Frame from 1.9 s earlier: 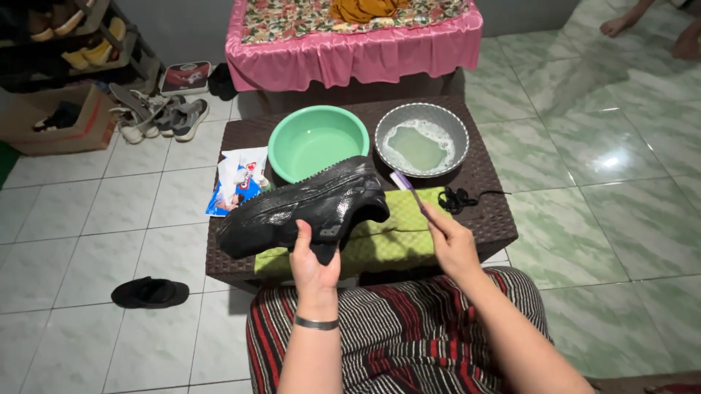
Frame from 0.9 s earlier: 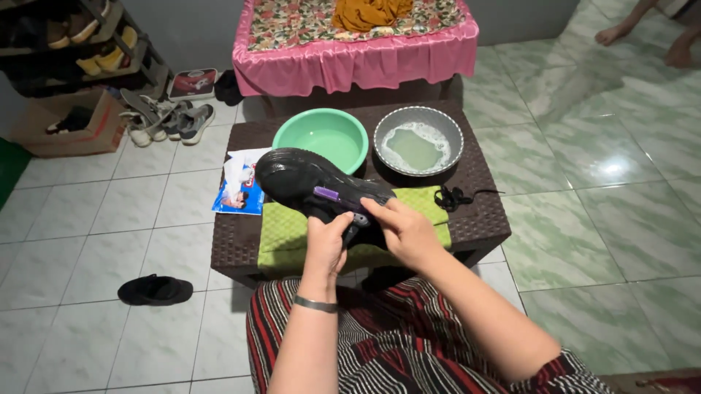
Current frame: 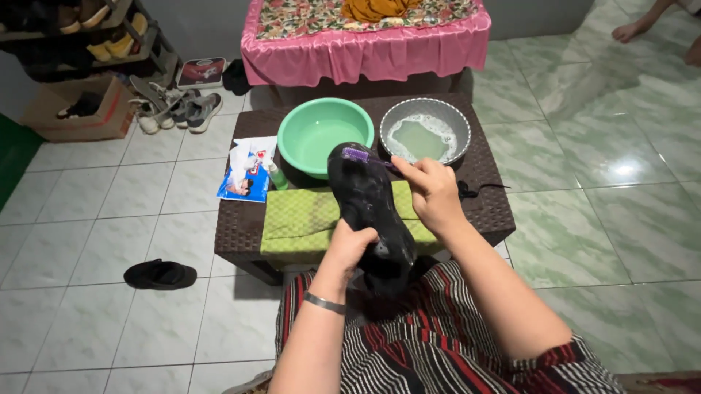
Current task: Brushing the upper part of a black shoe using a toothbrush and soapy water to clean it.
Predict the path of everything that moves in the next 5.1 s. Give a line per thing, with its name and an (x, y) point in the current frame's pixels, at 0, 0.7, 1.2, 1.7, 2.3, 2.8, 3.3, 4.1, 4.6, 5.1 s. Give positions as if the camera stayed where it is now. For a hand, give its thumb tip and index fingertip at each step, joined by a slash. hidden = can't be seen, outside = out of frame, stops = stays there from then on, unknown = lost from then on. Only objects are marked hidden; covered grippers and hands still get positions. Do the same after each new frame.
black sneaker: (368, 210) (361, 211) (361, 210) (337, 199) (331, 199) (326, 199) (329, 193) (356, 209) (360, 205) (361, 215)
purple toothbrush: (375, 161) (384, 178) (369, 197) (412, 216) (408, 193) (403, 192) (427, 188) (392, 182) (397, 200) (395, 207)
left hand: (380, 235)/(376, 220) (373, 239)/(370, 224) (373, 237)/(368, 223) (356, 223)/(348, 205) (353, 218)/(335, 199) (347, 218)/(325, 198) (351, 223)/(344, 209) (372, 230)/(372, 225) (365, 219)/(356, 204) (311, 219)/(312, 235)
right hand: (415, 176)/(394, 163) (417, 198)/(395, 182) (407, 211)/(384, 199) (430, 238)/(419, 224) (431, 219)/(419, 201) (427, 220)/(415, 199) (443, 216)/(436, 195) (416, 206)/(404, 189) (415, 217)/(406, 207) (410, 225)/(403, 213)

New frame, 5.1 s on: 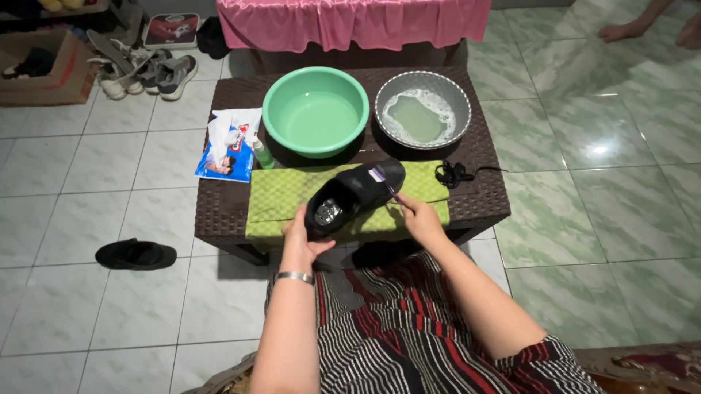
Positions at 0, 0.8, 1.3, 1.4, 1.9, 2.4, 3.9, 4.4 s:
black sneaker: (353, 196) (378, 199) (381, 204) (384, 206) (380, 205) (376, 198) (372, 174) (368, 180)
purple toothbrush: (389, 188) (392, 214) (421, 162) (402, 178) (417, 162) (403, 161) (431, 172) (398, 176)
left hand: (300, 201)/(300, 217) (344, 205)/(344, 194) (353, 217)/(346, 198) (357, 219)/(349, 200) (343, 222)/(340, 202) (339, 212)/(340, 196) (346, 186)/(368, 193) (343, 192)/(362, 200)
right hand: (404, 207)/(397, 194) (431, 228)/(414, 215) (449, 189)/(434, 170) (432, 203)/(420, 190) (444, 189)/(429, 170) (425, 186)/(416, 167) (463, 209)/(448, 185) (432, 208)/(413, 187)

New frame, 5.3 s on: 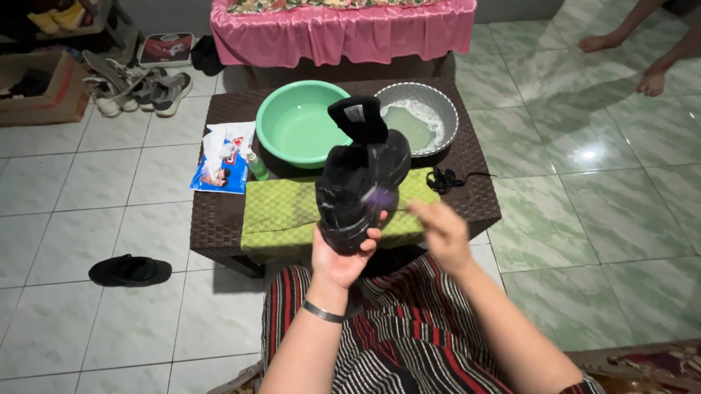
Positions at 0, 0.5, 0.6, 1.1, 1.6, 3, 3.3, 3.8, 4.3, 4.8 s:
black sneaker: (359, 181) (365, 186) (364, 185) (356, 183) (351, 159) (365, 189) (366, 199) (353, 192) (353, 193) (339, 182)
purple toothbrush: (396, 205) (421, 159) (420, 154) (440, 149) (373, 216) (356, 173) (392, 136) (411, 114) (419, 114) (375, 174)
left hand: (328, 214)/(364, 202) (330, 221)/(371, 202) (332, 218)/(371, 202) (318, 215)/(365, 204) (328, 194)/(360, 185) (341, 227)/(322, 195) (322, 235)/(336, 211) (301, 234)/(324, 224) (304, 235)/(327, 226) (295, 219)/(328, 218)
right hand: (422, 221)/(407, 207) (440, 184)/(433, 166) (438, 182)/(433, 165) (453, 177)/(451, 158) (409, 222)/(395, 211) (402, 173)/(383, 166) (428, 154)/(411, 139) (438, 141)/(426, 123) (449, 150)/(436, 127) (404, 194)/(390, 179)

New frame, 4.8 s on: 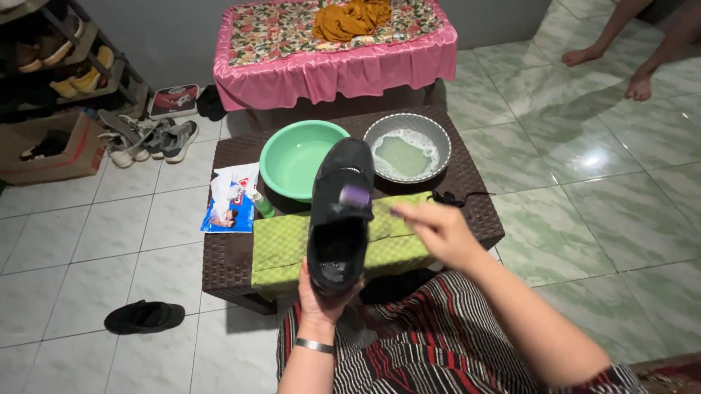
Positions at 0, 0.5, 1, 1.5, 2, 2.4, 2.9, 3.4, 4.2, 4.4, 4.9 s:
black sneaker: (342, 213) (341, 212) (342, 216) (339, 212) (332, 211) (306, 211) (304, 199) (315, 198) (329, 206) (333, 209) (327, 211)
purple toothbrush: (375, 205) (382, 176) (398, 151) (386, 193) (394, 158) (416, 162) (395, 152) (338, 228) (372, 199) (379, 189) (373, 210)
left hand: (302, 254)/(334, 249) (310, 256)/(348, 241) (318, 258)/(355, 242) (316, 257)/(354, 242) (310, 256)/(349, 241) (289, 256)/(324, 236) (296, 238)/(323, 218) (302, 240)/(333, 220) (311, 233)/(348, 219) (311, 234)/(346, 224) (320, 242)/(301, 233)
right hand: (404, 221)/(389, 208) (403, 205)/(393, 188) (427, 178)/(414, 162) (417, 206)/(398, 192) (416, 187)/(408, 167) (433, 172)/(432, 167) (416, 171)/(407, 159) (375, 227)/(358, 219) (404, 213)/(386, 202) (414, 209)/(397, 194) (415, 215)/(395, 205)

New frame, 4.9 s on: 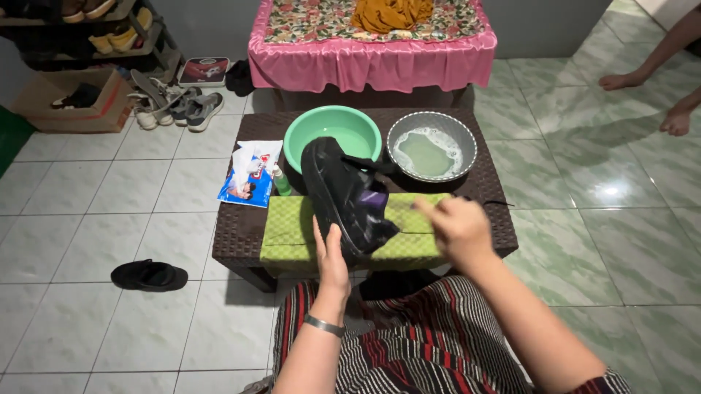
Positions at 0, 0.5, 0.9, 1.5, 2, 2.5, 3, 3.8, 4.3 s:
black sneaker: (346, 197) (354, 198) (371, 205) (383, 210) (380, 210) (370, 204) (343, 197) (352, 205) (349, 197)
purple toothbrush: (393, 202) (361, 223) (380, 151) (402, 128) (415, 131) (418, 137) (389, 212) (374, 207) (387, 202)
left hand: (336, 227)/(317, 215) (344, 240)/(324, 214) (355, 249)/(338, 217) (340, 252)/(339, 224) (330, 247)/(352, 231) (329, 245)/(357, 243) (320, 234)/(357, 218) (328, 231)/(364, 222) (326, 227)/(362, 216)
right hand: (435, 214)/(416, 201) (410, 216)/(391, 214) (420, 163)/(407, 156) (432, 157)/(417, 139) (445, 162)/(435, 141) (445, 168)/(435, 148) (412, 229)/(401, 216) (399, 227)/(386, 210) (405, 225)/(396, 210)

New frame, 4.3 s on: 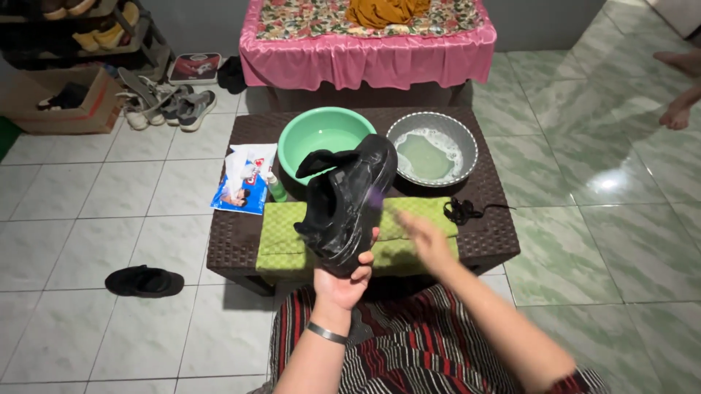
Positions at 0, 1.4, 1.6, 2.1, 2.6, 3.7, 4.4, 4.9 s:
black sneaker: (347, 204) (360, 209) (364, 209) (376, 223) (383, 235) (397, 246) (397, 245) (392, 238)
purple toothbrush: (387, 207) (389, 216) (373, 249) (409, 237) (413, 217) (400, 184) (407, 185) (441, 155)
left hand: (324, 236)/(361, 222) (338, 232)/(372, 225) (338, 229)/(371, 229) (344, 236)/(374, 245) (352, 250)/(347, 232) (362, 268)/(360, 239) (357, 272)/(357, 242) (344, 268)/(349, 242)
right hand: (405, 230)/(396, 215) (411, 238)/(400, 223) (416, 258)/(397, 244) (460, 245)/(436, 231) (462, 226)/(440, 213) (445, 199)/(424, 187) (452, 201)/(430, 189) (479, 183)/(458, 163)

